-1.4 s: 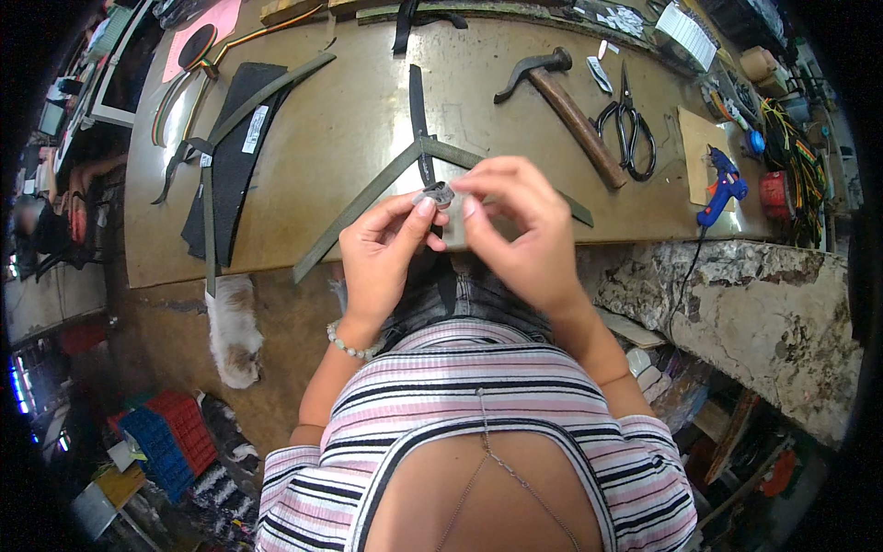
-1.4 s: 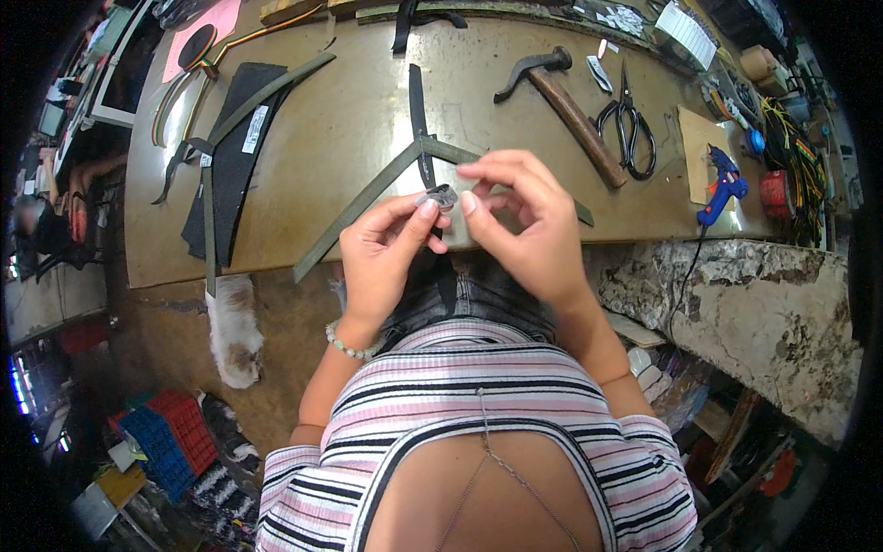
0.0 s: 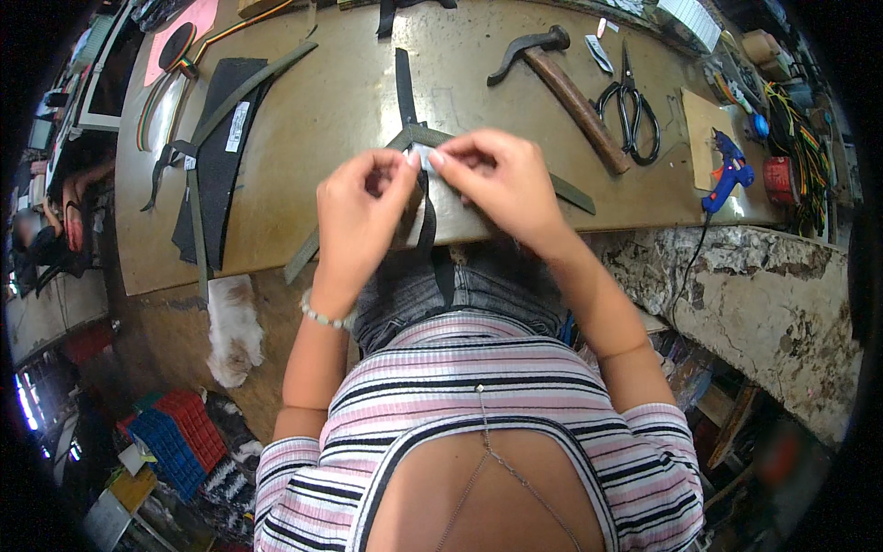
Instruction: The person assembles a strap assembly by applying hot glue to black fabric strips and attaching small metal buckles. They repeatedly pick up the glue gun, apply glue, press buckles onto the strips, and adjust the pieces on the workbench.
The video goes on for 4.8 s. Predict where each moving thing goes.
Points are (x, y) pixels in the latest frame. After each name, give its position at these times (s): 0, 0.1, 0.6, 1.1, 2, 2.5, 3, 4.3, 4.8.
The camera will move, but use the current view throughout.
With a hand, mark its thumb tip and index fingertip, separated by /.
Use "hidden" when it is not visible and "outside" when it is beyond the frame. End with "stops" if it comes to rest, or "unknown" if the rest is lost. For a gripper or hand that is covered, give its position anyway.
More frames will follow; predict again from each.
small white printed label: (424, 156) (417, 133) (414, 124) (410, 129) (422, 127) (411, 149) (411, 149) (441, 173) (219, 56)
olive V-shaped strap with black strip: (411, 132) (410, 129) (412, 132) (410, 135) (413, 138) (418, 137) (420, 156) (426, 166) (238, 53)
wooden-handled hammer: (561, 88) (561, 88) (561, 88) (561, 88) (561, 88) (561, 88) (533, 102) (554, 141) (554, 141)
black scissors: (628, 102) (628, 102) (628, 102) (628, 102) (628, 102) (628, 102) (628, 102) (623, 95) (655, 102)
left hand: (413, 165)/(402, 171) (409, 142)/(395, 150) (408, 135)/(376, 139) (406, 155)/(389, 146) (405, 141)/(390, 138) (413, 143)/(409, 128) (370, 142)/(370, 126) (401, 187)/(390, 165) (202, 105)/(193, 95)
right hand: (433, 163)/(439, 159) (424, 140)/(441, 136) (424, 141)/(444, 142) (427, 144)/(430, 137) (423, 130)/(415, 117) (421, 59)/(415, 49) (512, 128)/(530, 130) (617, 114)/(638, 126) (648, 113)/(665, 125)

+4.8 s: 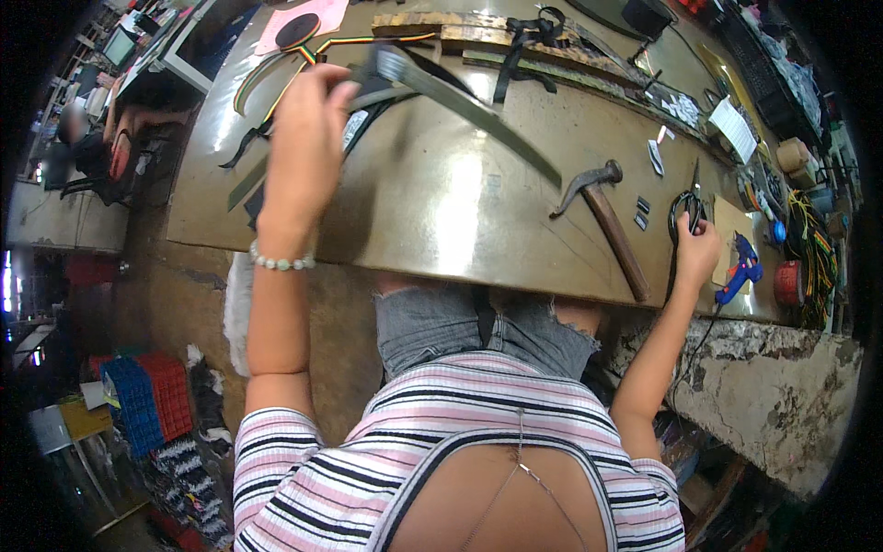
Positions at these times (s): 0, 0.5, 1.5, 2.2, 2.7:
small white printed label: (390, 63) (353, 85) (303, 119) stops
olive V-shaped strap with black strip: (386, 66) (300, 117) stops
wooden-handled hammer: (608, 224) (604, 220) (660, 213) stops
long tangled black ribbon: (520, 48) (520, 48) (513, 131) (507, 122) (511, 123)
left hand: (346, 96)/(337, 84) (386, 91)/(377, 79) (492, 209)/(488, 203) (484, 265)/(485, 230) (491, 264)/(501, 221)
right hand: (684, 213)/(696, 225) (622, 233)/(639, 213) (498, 176)/(483, 178) (495, 84)/(507, 78) (505, 86)/(517, 80)

